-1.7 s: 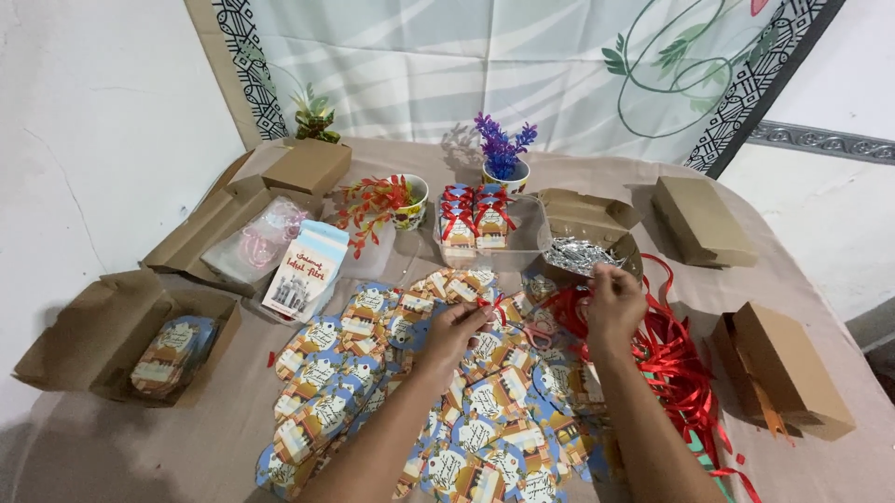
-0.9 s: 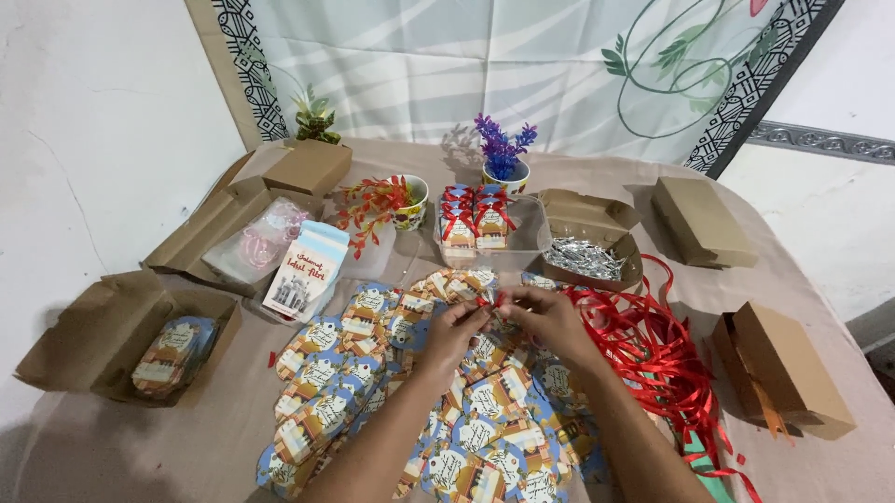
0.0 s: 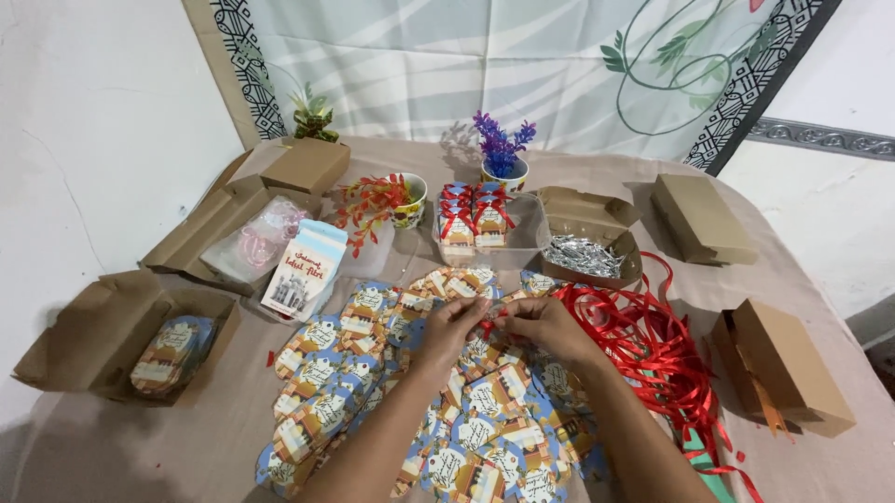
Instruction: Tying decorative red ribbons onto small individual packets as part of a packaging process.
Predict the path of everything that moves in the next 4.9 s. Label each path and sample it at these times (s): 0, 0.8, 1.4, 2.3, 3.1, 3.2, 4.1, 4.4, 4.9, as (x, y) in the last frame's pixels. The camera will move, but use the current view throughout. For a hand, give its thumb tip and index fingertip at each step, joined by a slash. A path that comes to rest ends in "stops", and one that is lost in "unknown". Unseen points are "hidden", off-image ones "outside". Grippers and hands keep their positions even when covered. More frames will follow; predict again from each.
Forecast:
small red ribbon bow: (492, 320) (509, 305) (509, 306) (495, 317) (495, 308) (494, 308) (486, 297) stops
mosque-print paper packet: hidden hidden (471, 332) (481, 305) (479, 308) (481, 308) (486, 311) stops
silver twist tie: (491, 309) (502, 291) (504, 294) hidden hidden hidden hidden hidden hidden
left hand: (487, 302)/(490, 309) (482, 311)/(474, 300) (481, 353)/(453, 318) (465, 291)/(469, 283) (475, 297)/(477, 285) (476, 298)/(478, 286) (473, 300)/(482, 283) (477, 301)/(487, 284) (482, 304)/(488, 287)
right hand: (495, 323)/(494, 326) (512, 303)/(512, 307) (510, 306)/(513, 308) (497, 314)/(494, 317) (502, 307)/(505, 313) (503, 305)/(506, 311) (492, 302)/(493, 296) (493, 301)/(499, 289) (492, 300)/(509, 281)

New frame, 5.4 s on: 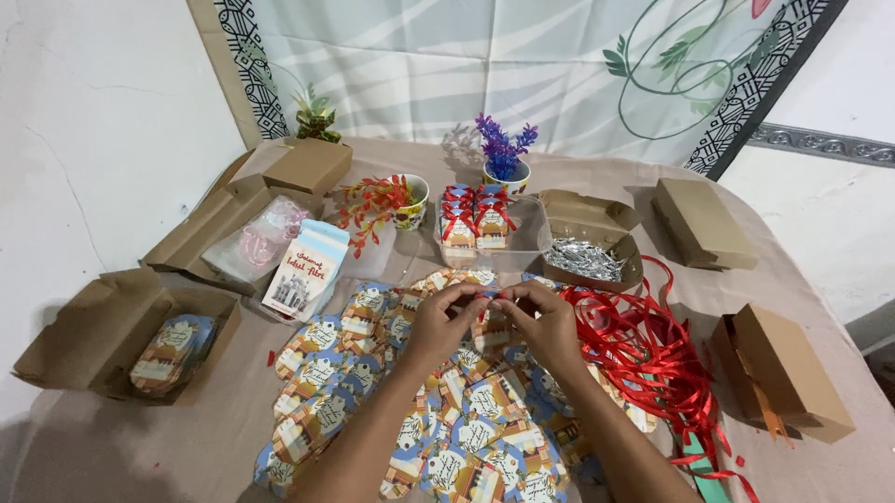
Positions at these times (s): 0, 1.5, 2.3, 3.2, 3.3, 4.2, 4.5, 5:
left hand: (482, 298)/(485, 289) (482, 297)/(487, 295) (491, 313)/(485, 303) (493, 316)/(483, 296) (493, 314)/(486, 297) (480, 307)/(478, 307) (479, 308)/(480, 309) (480, 309)/(480, 314)

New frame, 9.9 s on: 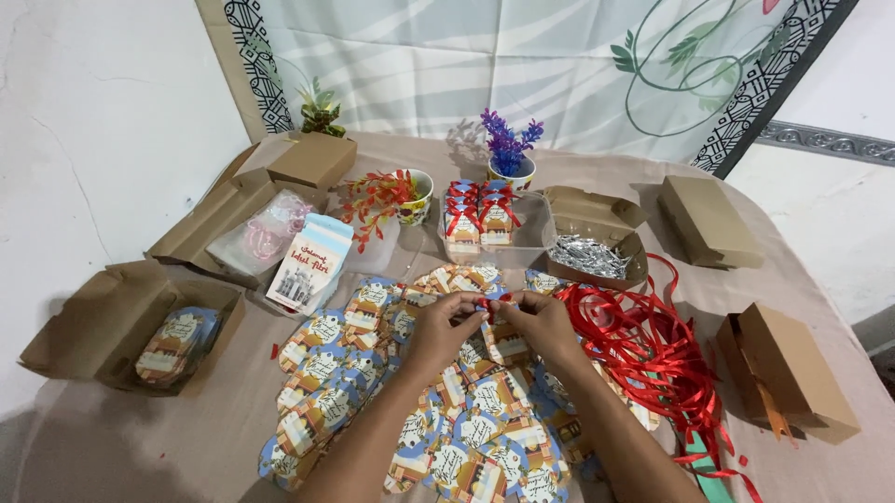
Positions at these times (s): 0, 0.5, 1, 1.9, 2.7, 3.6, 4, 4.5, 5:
small red ribbon bow: (492, 303) (493, 307) (494, 302) (526, 232) (496, 201) (495, 204) (495, 205) stops
mosque-print paper packet: (503, 331) (503, 333) (505, 332) (514, 259) (495, 218) (494, 220) stops
left hand: (482, 315)/(482, 298) (482, 315)/(483, 299) (484, 312)/(485, 296) (474, 307)/(480, 303) (474, 312)/(481, 312) (474, 312)/(480, 316) stops
right hand: (490, 306)/(497, 315) (493, 309)/(503, 321) (493, 304)/(499, 312) (547, 251)/(547, 245) (514, 215)/(513, 211) (510, 217)/(512, 213) (509, 217)/(512, 209) (551, 211)/(553, 205) (589, 337)/(594, 329)

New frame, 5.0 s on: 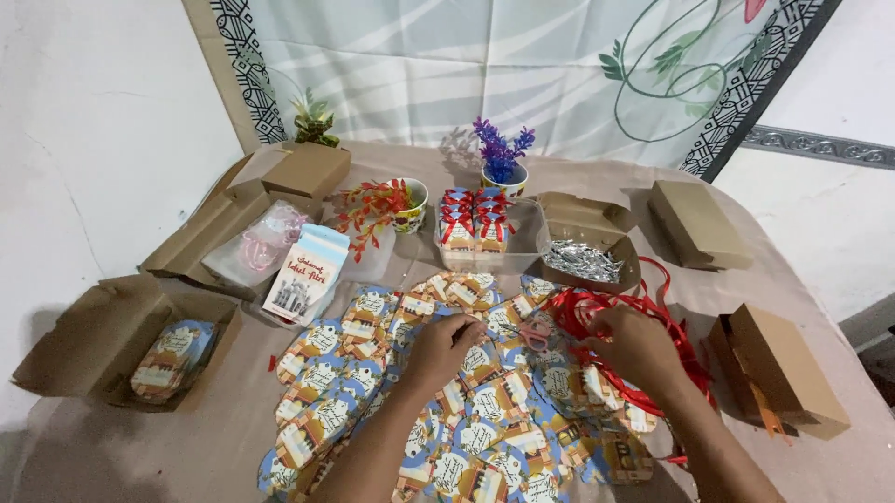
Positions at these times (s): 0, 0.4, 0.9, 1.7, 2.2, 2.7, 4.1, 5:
red ribbon strip: hidden hidden (582, 336) (512, 287) (491, 292) (481, 278) (481, 294) (472, 298)
left hand: (475, 322)/(482, 328) (477, 323)/(483, 331) (476, 320)/(483, 329) (480, 317)/(485, 313) (462, 311)/(461, 306) (459, 304)/(461, 297) (475, 304)/(483, 301) (476, 301)/(475, 301)
right hand: (586, 343)/(591, 334) (585, 342)/(601, 333) (594, 337)/(591, 336) (520, 278)/(520, 283) (543, 278)/(530, 272) (503, 307)/(506, 277) (492, 309)/(487, 307) (480, 313)/(480, 309)

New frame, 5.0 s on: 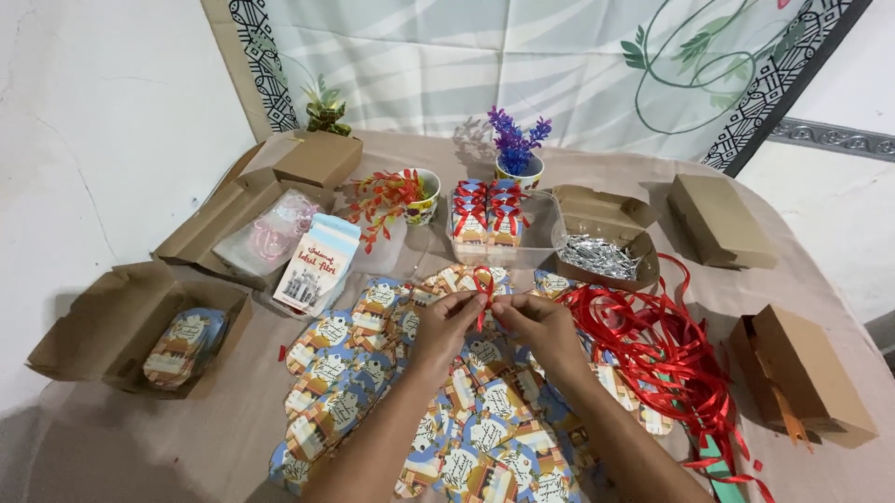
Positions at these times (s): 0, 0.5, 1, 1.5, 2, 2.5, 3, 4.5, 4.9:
red ribbon strip: (484, 292) (488, 297) (495, 299) (497, 299) (503, 302) (498, 303) (506, 320) (497, 301) (499, 310)
left hand: (488, 295)/(486, 296) (490, 305)/(484, 290) (495, 309)/(486, 293) (492, 312)/(493, 308) (495, 316)/(493, 314) (494, 315)/(496, 317) (499, 324)/(498, 325) (493, 314)/(494, 316) (495, 321)/(497, 327)
right hand: (492, 308)/(491, 304) (496, 308)/(494, 302) (498, 311)/(496, 308) (500, 313)/(499, 309) (499, 315)/(501, 313) (503, 321)/(502, 315) (510, 303)/(508, 301) (507, 321)/(504, 317) (509, 312)/(504, 310)

